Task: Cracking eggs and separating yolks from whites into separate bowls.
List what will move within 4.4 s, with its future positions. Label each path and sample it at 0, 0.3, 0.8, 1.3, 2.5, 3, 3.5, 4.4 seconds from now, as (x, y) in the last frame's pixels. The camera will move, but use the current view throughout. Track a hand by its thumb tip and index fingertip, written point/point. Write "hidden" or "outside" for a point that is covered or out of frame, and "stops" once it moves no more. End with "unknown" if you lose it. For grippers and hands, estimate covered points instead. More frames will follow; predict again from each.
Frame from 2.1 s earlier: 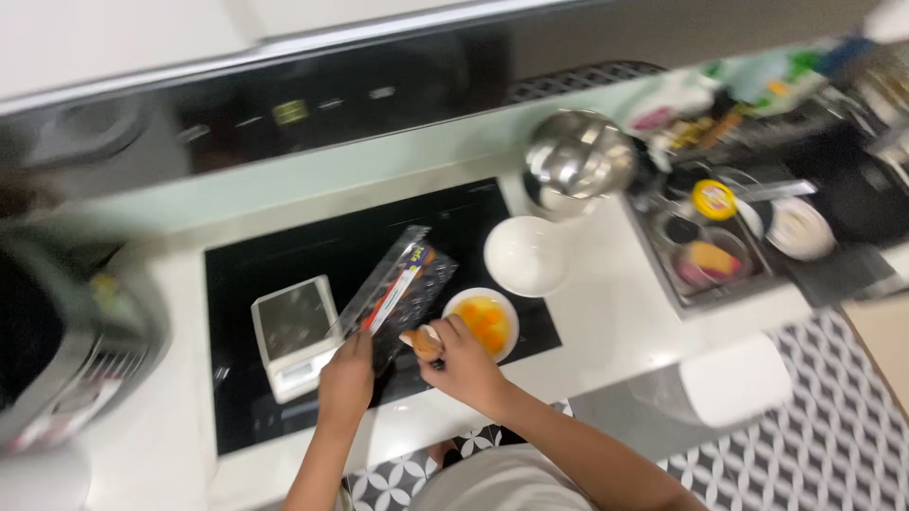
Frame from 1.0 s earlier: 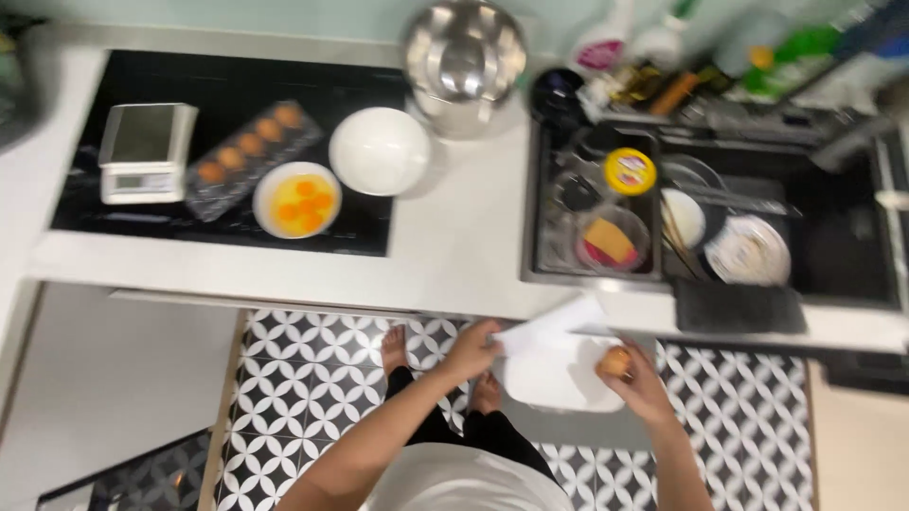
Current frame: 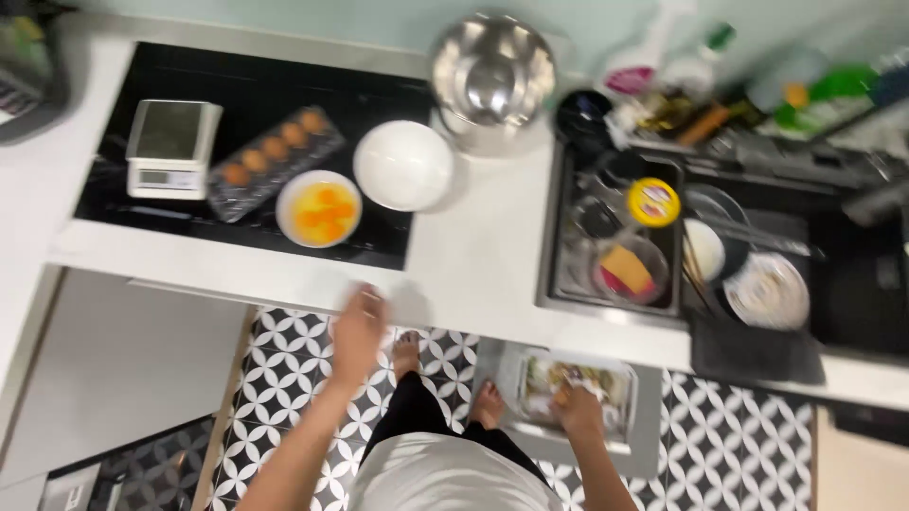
brown eggshells: (562, 396) (568, 393) (581, 408) (561, 412) hidden hidden hidden hidden
dark gray dishcloth: (756, 352) (756, 352) (756, 352) (756, 352) (731, 369) (682, 357) (680, 349) (703, 369)
left hand: (383, 304)/(376, 292) (271, 237)/(261, 203) (282, 228)/(293, 202) (306, 254)/(292, 228) (621, 414)/(623, 396) (635, 372)/(648, 365) (637, 363)/(639, 359) (623, 358)/(630, 333)
right hand: (549, 404)/(571, 396) (559, 401)/(572, 398) (565, 418)/(612, 418) (558, 405)/(572, 423) (695, 366)/(709, 368) (654, 377)/(697, 354) (657, 365)/(657, 362) outside

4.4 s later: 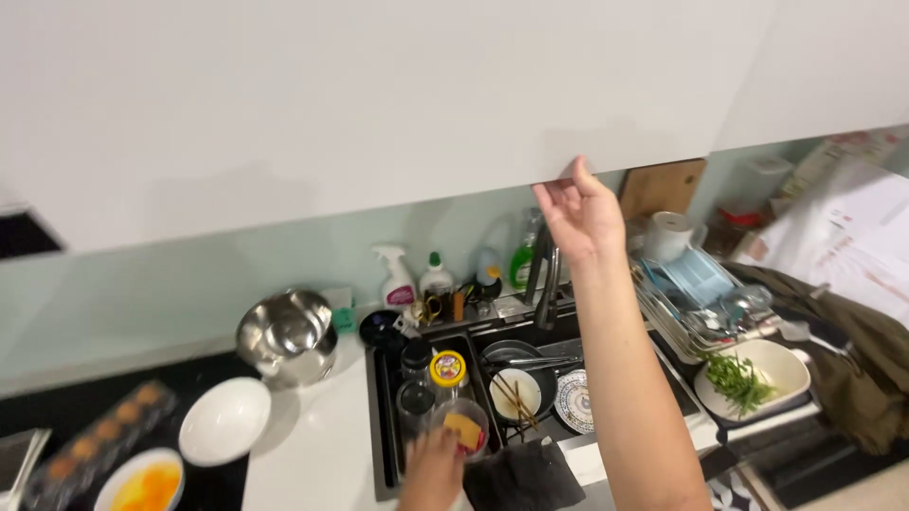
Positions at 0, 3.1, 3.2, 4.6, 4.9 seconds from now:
small pink bowl: hidden (310, 442) (302, 429) (271, 419) (271, 419)
orange egg yolk: hidden hidden hidden (238, 473) (226, 456)
left hand: (459, 460)/(455, 435) (309, 451)/(310, 444) (305, 438)/(308, 437) (249, 451)/(254, 461) (233, 464)/(237, 459)

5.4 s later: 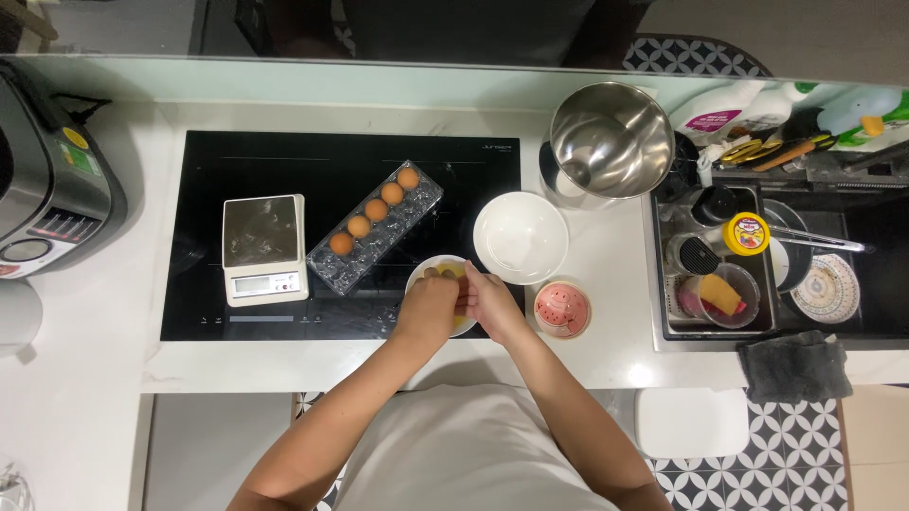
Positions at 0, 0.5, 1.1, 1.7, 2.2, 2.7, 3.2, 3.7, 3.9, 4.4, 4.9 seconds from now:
left hand: (443, 301)/(445, 291) (440, 296)/(438, 288) (430, 286)/(441, 278) (438, 283)/(452, 280) (450, 285)/(452, 286) (438, 292)/(437, 280) (440, 280)/(439, 275) (447, 280)/(459, 283) (448, 279)/(460, 284) (452, 284)/(454, 283) (440, 291)/(442, 288)

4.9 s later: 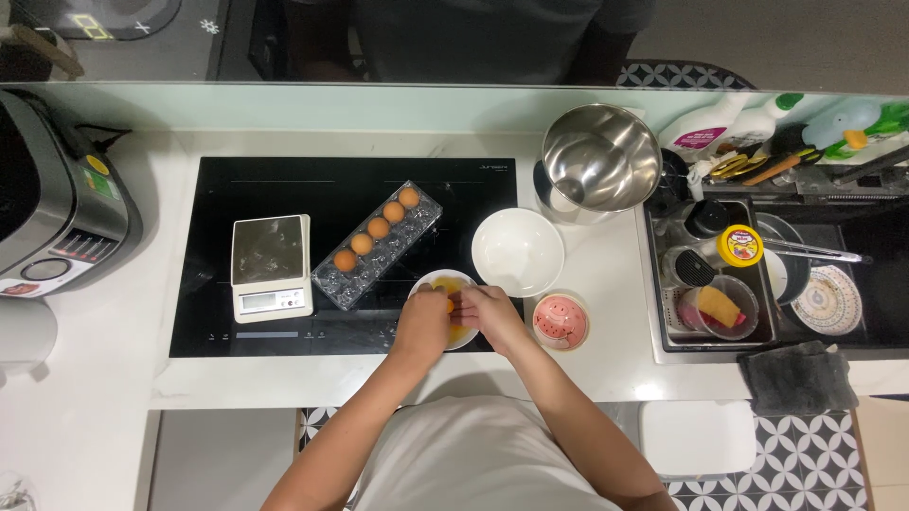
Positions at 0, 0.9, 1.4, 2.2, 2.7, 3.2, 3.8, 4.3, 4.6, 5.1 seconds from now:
orange egg yolk: (450, 305) (472, 308) (455, 313) (458, 306) (473, 307) (508, 303) (556, 327) stops
orange egg yolk: hidden hidden hidden hidden hidden hidden (470, 333) (460, 317) (465, 315) (472, 310)
left hand: (440, 308)/(442, 305) (441, 308)/(441, 295) (450, 296)/(460, 301) (439, 311)/(442, 304) (431, 297)/(432, 290) (441, 302)/(444, 304) (468, 315)/(467, 320) (476, 324)/(475, 323) (457, 318)/(456, 308) (450, 310)/(450, 299)
right hand: (465, 286)/(450, 298) (472, 280)/(460, 297) (462, 289)/(460, 298) (466, 289)/(454, 295) (471, 288)/(459, 296) (512, 282)/(497, 295) (549, 305)/(552, 304) (485, 293)/(483, 298) (468, 286)/(454, 302) (478, 282)/(463, 294)

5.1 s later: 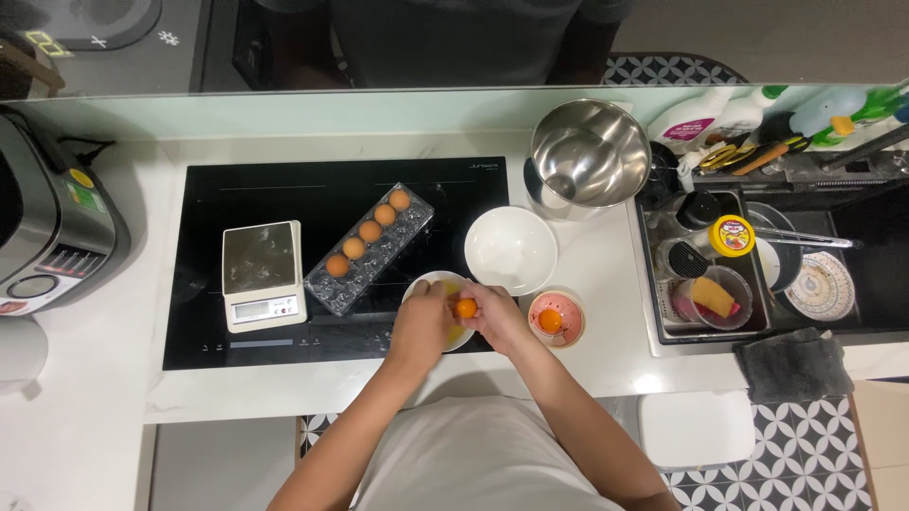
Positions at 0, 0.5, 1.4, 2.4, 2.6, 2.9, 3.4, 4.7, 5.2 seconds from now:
orange egg yolk: (464, 308) (464, 303) hidden (457, 307) (449, 306) (444, 322) (447, 302) (544, 323) (547, 325)
left hand: (442, 309)/(442, 298) (439, 300)/(444, 293) (434, 312)/(437, 300) (435, 300)/(449, 302) (433, 298)/(447, 300) (440, 299)/(449, 302) (435, 309)/(435, 297) (443, 294)/(442, 300) (462, 293)/(467, 298)
right hand: (470, 279)/(455, 292) (464, 274)/(457, 295) (454, 279)/(440, 293) (457, 282)/(451, 299) (454, 283)/(455, 300) (455, 283)/(454, 299) (455, 285)/(444, 298) (544, 287)/(539, 297) (516, 289)/(517, 289)

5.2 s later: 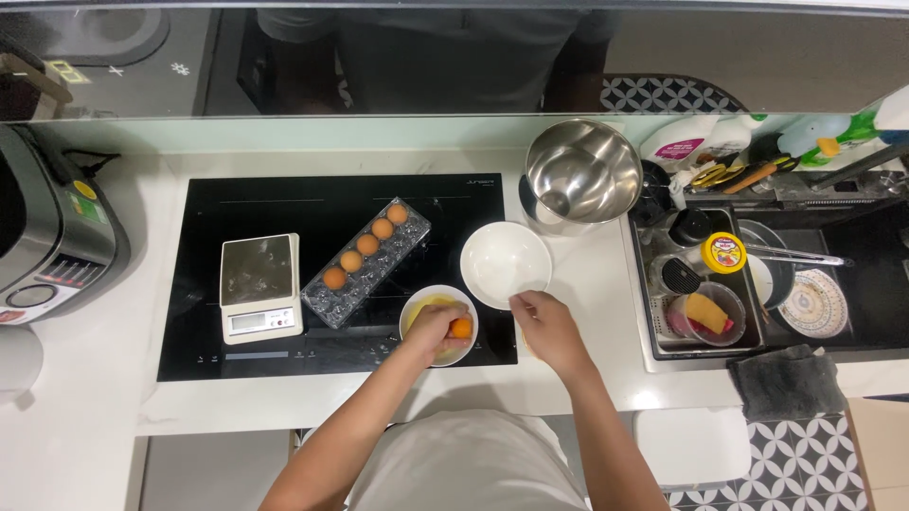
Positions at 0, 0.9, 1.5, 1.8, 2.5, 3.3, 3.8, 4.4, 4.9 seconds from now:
orange egg yolk: (460, 328) (454, 314) (457, 314) (439, 324) (454, 313) (450, 313) (445, 309) (454, 309) (461, 311)
left hand: (462, 305)/(467, 311) (441, 316)/(446, 303) (435, 309)/(444, 309) (436, 306)/(448, 310) (435, 316)/(439, 307) (435, 302)/(447, 306) (440, 311)/(441, 303) (437, 310)/(438, 304) (431, 316)/(438, 302)
right hand: (513, 301)/(515, 301) (460, 286)/(448, 299) (457, 286)/(453, 305) (451, 292)/(450, 309) (459, 288)/(448, 299) (454, 290)/(457, 308) (452, 291)/(445, 305) (459, 287)/(449, 297) (459, 288)/(450, 302)

